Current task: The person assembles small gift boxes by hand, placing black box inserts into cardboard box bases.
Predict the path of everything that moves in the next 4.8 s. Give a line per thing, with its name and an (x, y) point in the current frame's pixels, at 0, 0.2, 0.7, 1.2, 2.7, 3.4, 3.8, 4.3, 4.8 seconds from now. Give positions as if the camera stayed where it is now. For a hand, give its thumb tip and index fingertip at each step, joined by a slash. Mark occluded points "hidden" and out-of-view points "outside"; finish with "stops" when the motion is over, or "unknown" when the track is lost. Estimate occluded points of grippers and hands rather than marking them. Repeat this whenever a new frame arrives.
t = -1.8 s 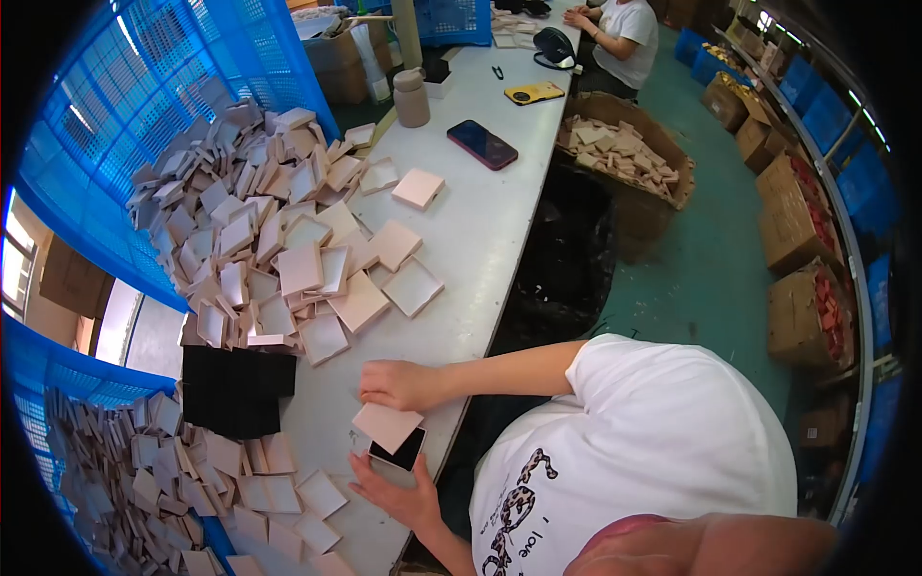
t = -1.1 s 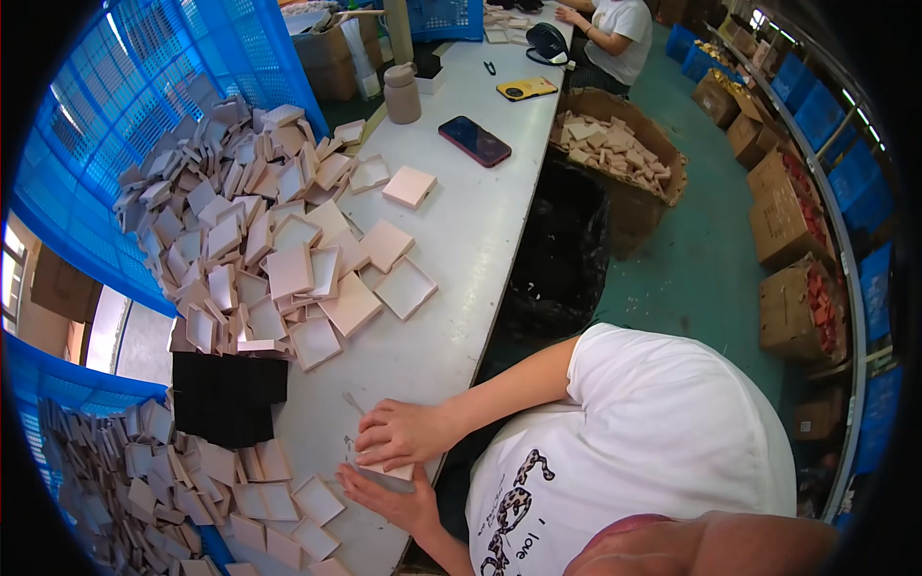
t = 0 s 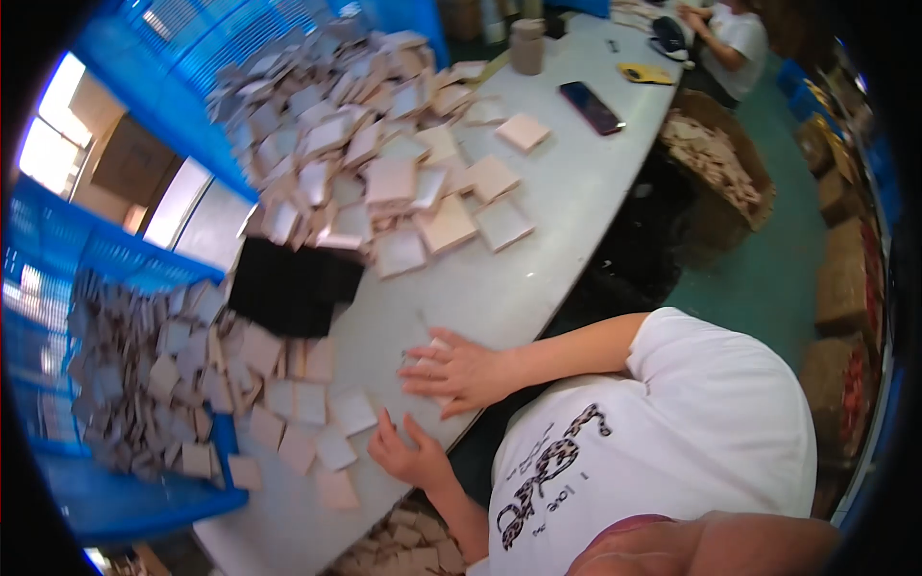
pink box base: (353, 412) (357, 408) (443, 363) (433, 368) (420, 391) hidden hidden hidden hidden
black square insert: hidden hidden (325, 256) (390, 334) hidden hidden hidden hidden hidden
pink box lid: (401, 251) (401, 251) (401, 251) (401, 251) (427, 369) (423, 374) (422, 376) (434, 360) hidden
pink box base: (337, 488) (337, 488) (337, 488) (337, 488) (337, 488) (337, 488) (334, 482) (321, 483) (433, 361)
black square insert: hidden hidden hidden hidden hidden hidden hidden (314, 263) (402, 340)
left hand: (403, 415)/(383, 411) (386, 422)/(376, 419) (452, 390)/(442, 393) (459, 381)/(383, 368) (457, 380)/(378, 368) (449, 400)/(425, 393) (354, 461)/(319, 469) (334, 478)/(302, 479) (449, 376)/(381, 363)
right hand: (445, 416)/(407, 385) (415, 372)/(376, 350) (318, 274)/(309, 266) (421, 322)/(400, 333) (412, 366)/(398, 354) (426, 397)/(391, 369) (420, 398)/(378, 370) (318, 281)/(311, 270) (436, 332)/(416, 345)

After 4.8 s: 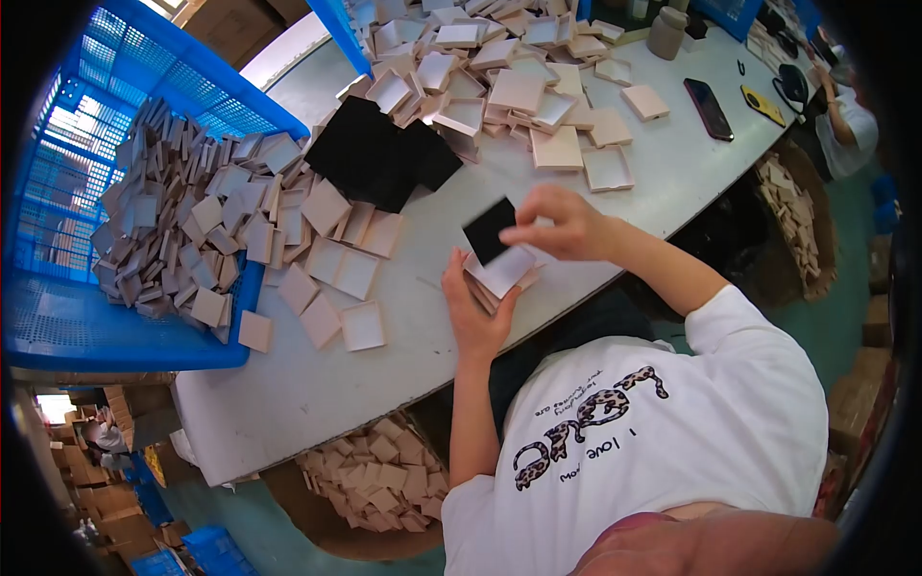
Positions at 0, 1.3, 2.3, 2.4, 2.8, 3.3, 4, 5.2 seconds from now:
black square insert: (491, 230) (509, 264) hidden hidden hidden hidden hidden hidden
pink box lid: (556, 148) (541, 176) (508, 266) (508, 266) hidden hidden hidden hidden
pink box base: (362, 327) (362, 327) (356, 325) (372, 307) (517, 264) (505, 264) (512, 266) hidden
black square insert: hidden hidden hidden (432, 147) (435, 123) (504, 259) (513, 262) hidden
pink box lid: (606, 168) (606, 168) (606, 168) (606, 168) (606, 168) (606, 168) (578, 191) (505, 273)
left hand: (515, 288)/(457, 250) (522, 292)/(494, 253) (378, 337)/(368, 340) (393, 331)/(386, 334) (531, 294)/(511, 287) (532, 292)/(453, 246) (526, 287)/(508, 254) (517, 299)/(487, 257)
right hand: (526, 237)/(507, 238) (549, 211)/(549, 169) (429, 162)/(407, 138) (422, 159)/(410, 142) (459, 138)/(447, 125) (538, 275)/(523, 273) (600, 198)/(595, 187) (540, 218)/(520, 205)

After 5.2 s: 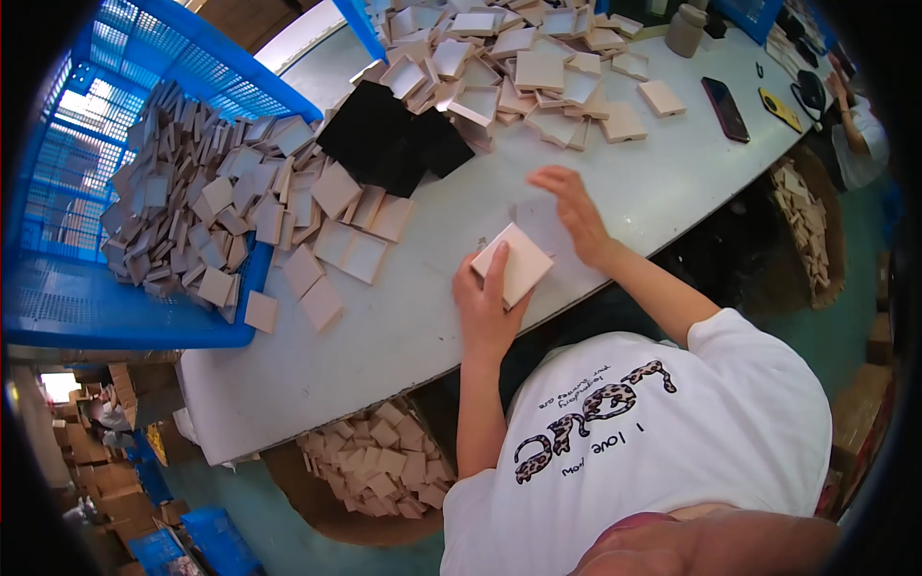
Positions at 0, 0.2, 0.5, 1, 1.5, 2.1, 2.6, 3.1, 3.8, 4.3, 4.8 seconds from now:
pink box lid: (513, 262) (387, 373) (325, 470) hidden hidden hidden hidden hidden hidden hidden hidden
pink box base: (363, 256) (363, 256) (363, 256) (363, 256) (455, 277) (534, 272) (501, 265) (505, 266) (513, 265) (492, 281) hidden
black square insert: hidden hidden hidden hidden hidden (426, 120) (501, 256) (505, 262) (513, 264) hidden hidden
pink box lid: hidden hidden hidden hidden hidden hidden hidden hidden (545, 216) (496, 267) (497, 270)
pink box base: (321, 304) (321, 304) (321, 304) (345, 312) (374, 321) stops
pink box base: (334, 242) (334, 242) (334, 242) (334, 242) (414, 261) (402, 269) stops
pink box base: hidden hidden hidden hidden (382, 252) (355, 251) stops
left hand: (524, 289)/(495, 245) (417, 371)/(368, 373) (340, 464)/(311, 490) (319, 242)/(274, 253) (398, 250)/(364, 238) (542, 296)/(518, 257) (520, 291)/(455, 242) (520, 291)/(491, 246) (525, 288)/(482, 247) (523, 288)/(452, 246) (450, 292)/(392, 280)
right hand: (550, 208)/(530, 194) (544, 207)/(534, 194) (533, 218)/(526, 211) (534, 219)/(527, 214) (474, 155)/(453, 138) (435, 117)/(418, 110) (541, 270)/(519, 273) (537, 289)/(513, 271) (541, 194)/(524, 178) (490, 260)/(479, 253) (490, 267)/(473, 235)

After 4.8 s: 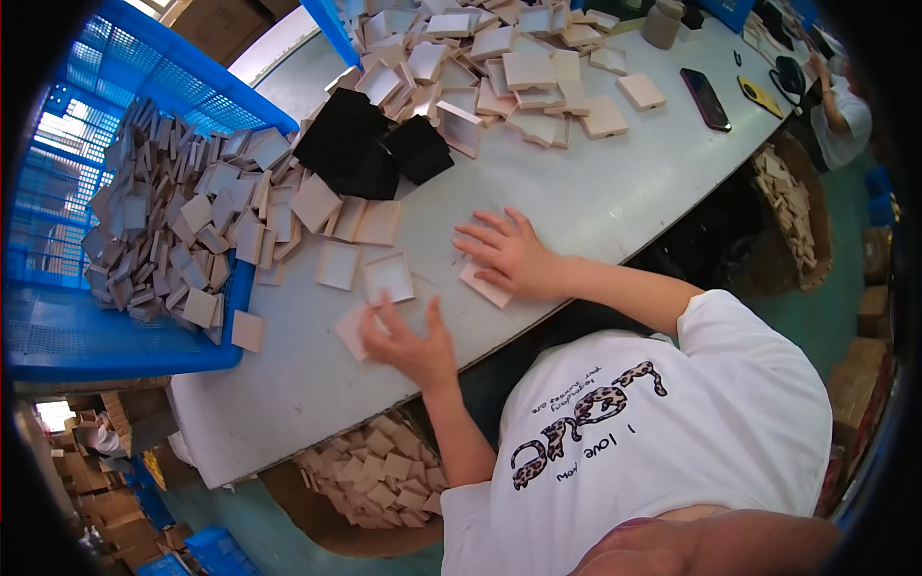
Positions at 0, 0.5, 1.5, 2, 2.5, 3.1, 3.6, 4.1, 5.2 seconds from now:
pink box lid: (488, 279) (512, 272) (512, 272) (512, 272) (512, 272) hidden hidden hidden hidden
pink box base: (356, 330) (352, 343) (494, 261) (516, 267) (513, 265) (521, 273) hidden hidden hidden
black square insert: hidden (413, 142) (493, 257) (514, 259) (512, 257) (526, 271) hidden hidden hidden
pink box lid: (458, 130) (458, 130) (458, 130) (474, 134) (479, 132) (504, 253) (502, 266) (531, 251) hidden
pink box base: (388, 279) (388, 279) (388, 279) (388, 279) (388, 279) (388, 279) (387, 279) (512, 259) (509, 253)
black square insert: hidden hidden hidden hidden hidden hidden hidden (416, 142) (508, 247)
left hand: (438, 300)/(378, 292) (373, 345)/(339, 328) (514, 284)/(446, 240) (524, 287)/(507, 250) (523, 285)/(504, 251) (523, 285)/(445, 243) (469, 285)/(415, 268) (510, 289)/(493, 241) (530, 274)/(467, 225)
right hand: (477, 272)/(458, 242) (422, 160)/(410, 144) (527, 271)/(508, 265) (499, 142)/(486, 131) (510, 144)/(500, 135) (494, 235)/(481, 234) (490, 255)/(469, 225) (413, 158)/(411, 145) (534, 255)/(516, 254)

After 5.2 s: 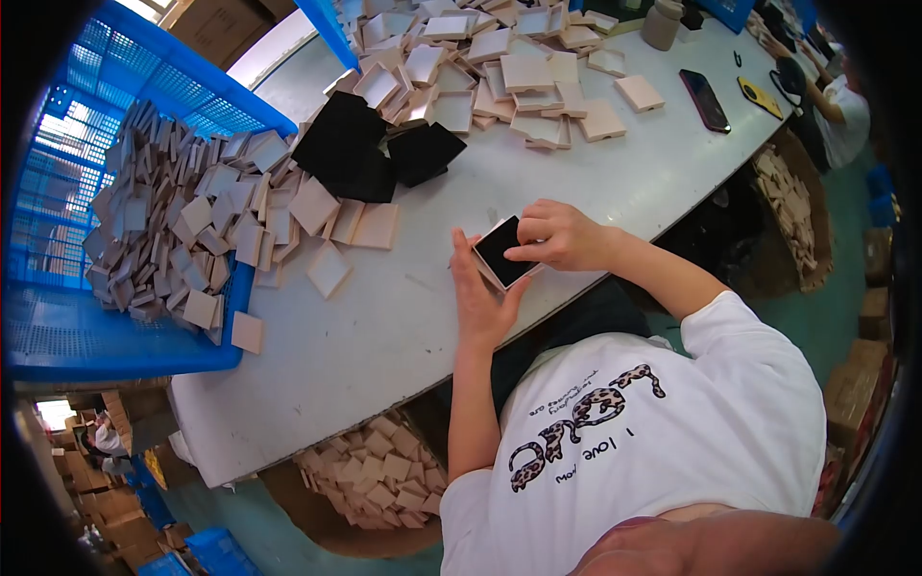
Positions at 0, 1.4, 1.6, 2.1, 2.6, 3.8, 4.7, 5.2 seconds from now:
pink box base: (329, 269) (329, 269) (329, 269) (408, 249) (517, 253) (522, 247) hidden hidden
pink box lid: hidden hidden hidden hidden hidden (561, 144) (525, 250) (328, 457)
left hand: (525, 278)/(462, 228) (527, 283)/(495, 230) (403, 284)/(387, 256) (411, 284)/(405, 283) (539, 270)/(482, 228) (528, 271)/(499, 243) (538, 282)/(523, 223) (345, 439)/(307, 467)
right hand: (530, 259)/(511, 257) (503, 260)/(485, 238) (487, 225)/(466, 185) (475, 137)/(450, 120) (561, 242)/(537, 246) (570, 174)/(580, 144) (546, 240)/(512, 202) (542, 211)/(538, 203)

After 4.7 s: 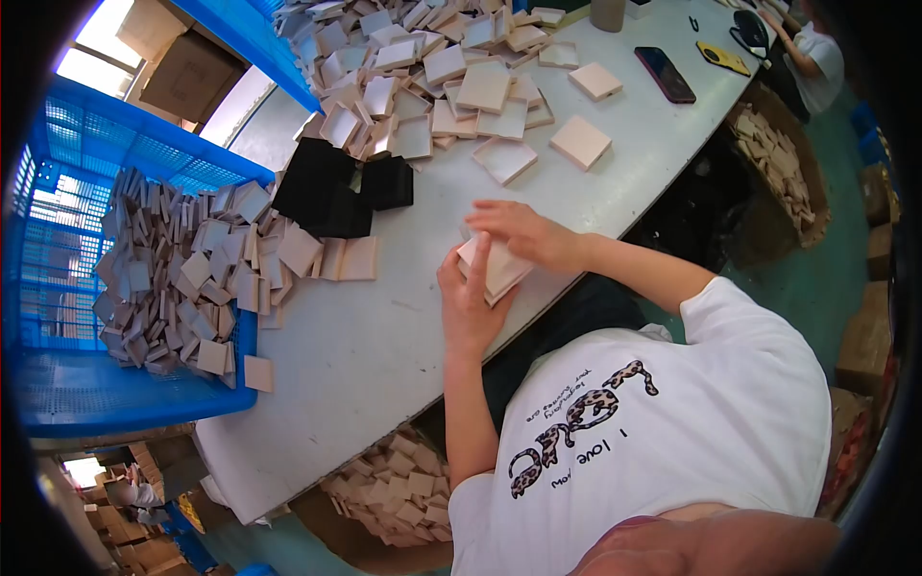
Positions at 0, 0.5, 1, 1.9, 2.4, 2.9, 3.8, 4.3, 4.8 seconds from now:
pink box lid: (494, 262) (345, 481) hidden hidden hidden hidden hidden hidden hidden
pink box base: hidden hidden hidden (358, 325) (470, 302) (476, 288) (481, 287) (479, 285) (462, 314)
black square insert: hidden hidden hidden hidden (381, 181) (381, 184) (479, 284) (479, 283) hidden
pink box lid: hidden hidden hidden hidden hidden hidden hidden (487, 195) (472, 301)
left hand: (516, 289)/(488, 237) (359, 461)/(326, 492) (310, 340)/(261, 339) (402, 320)/(320, 303) (509, 311)/(464, 300) (495, 307)/(467, 277) (495, 306)/(448, 274) (496, 307)/(458, 276) (495, 308)/(425, 283)
right hand: (508, 251)/(473, 219) (510, 220)/(505, 212) (511, 220)/(504, 213) (423, 197)/(403, 174) (378, 192)/(377, 177) (384, 185)/(370, 176) (503, 283)/(487, 275) (506, 201)/(501, 194) (463, 295)/(443, 285)

